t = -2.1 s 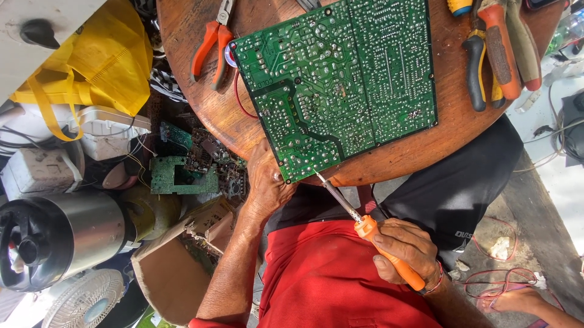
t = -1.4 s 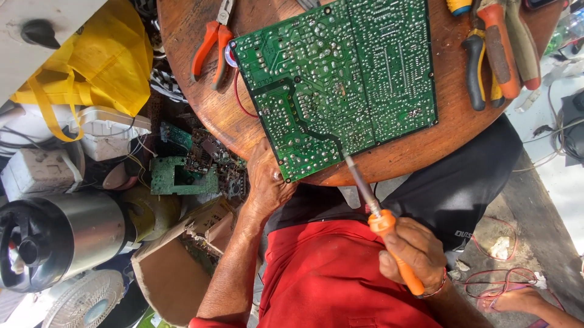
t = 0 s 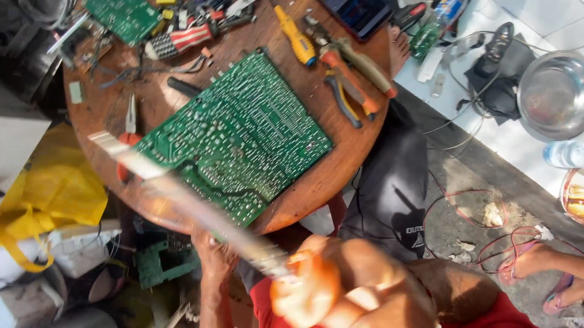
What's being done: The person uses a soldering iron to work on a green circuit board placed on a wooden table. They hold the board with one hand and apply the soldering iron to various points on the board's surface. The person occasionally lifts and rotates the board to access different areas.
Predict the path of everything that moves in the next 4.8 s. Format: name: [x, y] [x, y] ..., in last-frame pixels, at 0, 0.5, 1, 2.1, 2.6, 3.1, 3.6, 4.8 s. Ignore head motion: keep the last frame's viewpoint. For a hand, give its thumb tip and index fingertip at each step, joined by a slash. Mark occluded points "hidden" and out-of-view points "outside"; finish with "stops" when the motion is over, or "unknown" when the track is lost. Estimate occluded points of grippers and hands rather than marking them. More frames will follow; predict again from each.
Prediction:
orange-handled soldering iron: [297, 281] [309, 262] [309, 258] [311, 251] [319, 247] [310, 254] [303, 262] [309, 258]
left hand: [229, 226]/[223, 239] [235, 213]/[243, 209] [232, 213]/[239, 210] [235, 213]/[240, 214] [233, 213]/[239, 214] [234, 213]/[240, 209] [234, 210]/[240, 215] [239, 211]/[240, 210]
right hand: [311, 266]/[299, 271] [328, 294]/[319, 273] [326, 287]/[317, 266] [331, 275]/[322, 256] [342, 268]/[333, 249] [329, 279]/[321, 259] [316, 282]/[306, 272] [325, 285]/[318, 268]

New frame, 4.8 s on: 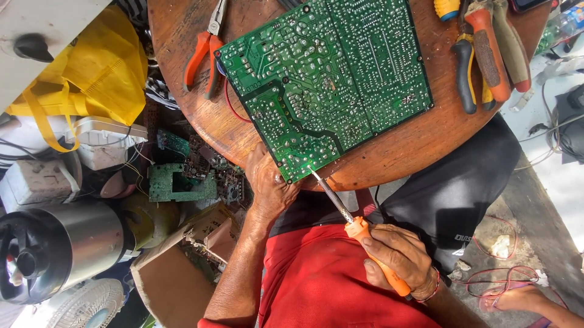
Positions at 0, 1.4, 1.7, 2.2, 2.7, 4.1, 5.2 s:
orange-handled soldering iron: [359, 230] [374, 212] [369, 219] [369, 221] [366, 227] [365, 225] [367, 221]
right hand: [367, 260]/[368, 242] [405, 231]/[392, 213] [393, 247]/[387, 225] [389, 250]/[385, 227] [377, 258]/[377, 238] [381, 255]/[377, 232] [385, 254]/[381, 229]

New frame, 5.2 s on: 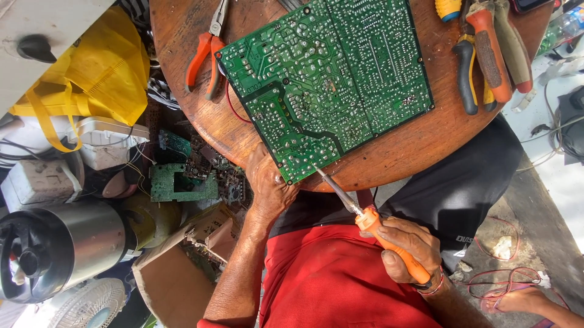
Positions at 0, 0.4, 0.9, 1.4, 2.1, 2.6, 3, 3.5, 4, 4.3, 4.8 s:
right hand: [387, 254]/[383, 229] [383, 248]/[379, 224] [384, 246]/[379, 224] [381, 244]/[377, 223] [377, 245]/[377, 224] [376, 248]/[375, 227] [370, 246]/[371, 228] [367, 247]/[367, 231] [368, 249]/[367, 232] [363, 245]/[363, 230] [367, 250]/[366, 233]

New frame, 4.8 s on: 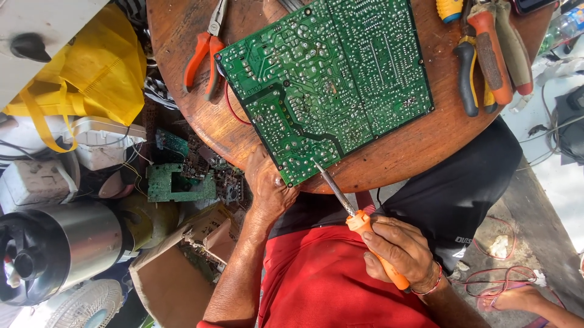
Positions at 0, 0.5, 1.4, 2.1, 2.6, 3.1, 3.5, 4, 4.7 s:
orange-handled soldering iron: [360, 223] [360, 222] [363, 223] [366, 213] [366, 211] [367, 214] [364, 217] [357, 220] [378, 217]
left hand: [297, 162]/[301, 170] [298, 164]/[300, 167] [311, 180]/[308, 155] [312, 184]/[307, 155] stops
right hand: [367, 252]/[366, 235] [370, 250]/[369, 233] [373, 252]/[372, 233] [385, 239]/[378, 219] [388, 236]/[380, 216] [388, 240]/[382, 222] [379, 245]/[376, 225] [370, 248]/[368, 231] [389, 250]/[390, 229]

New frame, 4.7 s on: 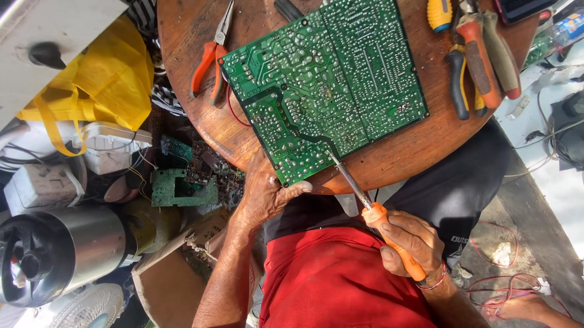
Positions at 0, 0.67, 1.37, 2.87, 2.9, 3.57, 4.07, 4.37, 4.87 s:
orange-handled soldering iron: [375, 216] [454, 171] [425, 124] [406, 108] stops
large green circuit board: [326, 88] [323, 79] [305, 88] [267, 39] [266, 37] [250, 41] outside [214, 21] [215, 165]
left hand: [308, 183]/[307, 154] [288, 162]/[298, 153] [231, 159]/[250, 142] [238, 94]/[247, 95] [237, 93]/[247, 94] [186, 95]/[164, 56] [152, 55]/[127, 11] [79, 86]/[80, 11] [187, 229]/[179, 200]
right hand: [385, 247]/[386, 226] [433, 204]/[452, 188] [406, 151]/[423, 133] [282, 54]/outside [282, 47]/outside [283, 23]/outside outside outside [203, 153]/[220, 117]

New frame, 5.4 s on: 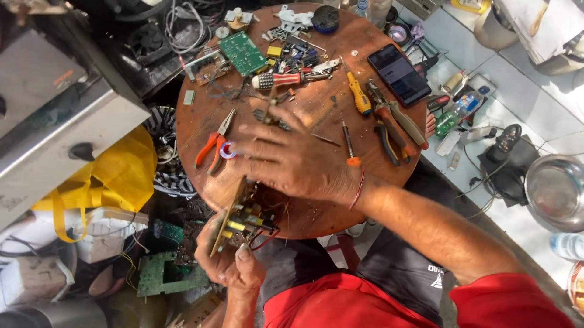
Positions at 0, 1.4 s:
large green circuit board: [248, 190] [182, 159]
left hand: [240, 245]/[215, 227] [275, 262]/[249, 252]
right hand: [246, 170]/[234, 160] [436, 206]/[428, 199]

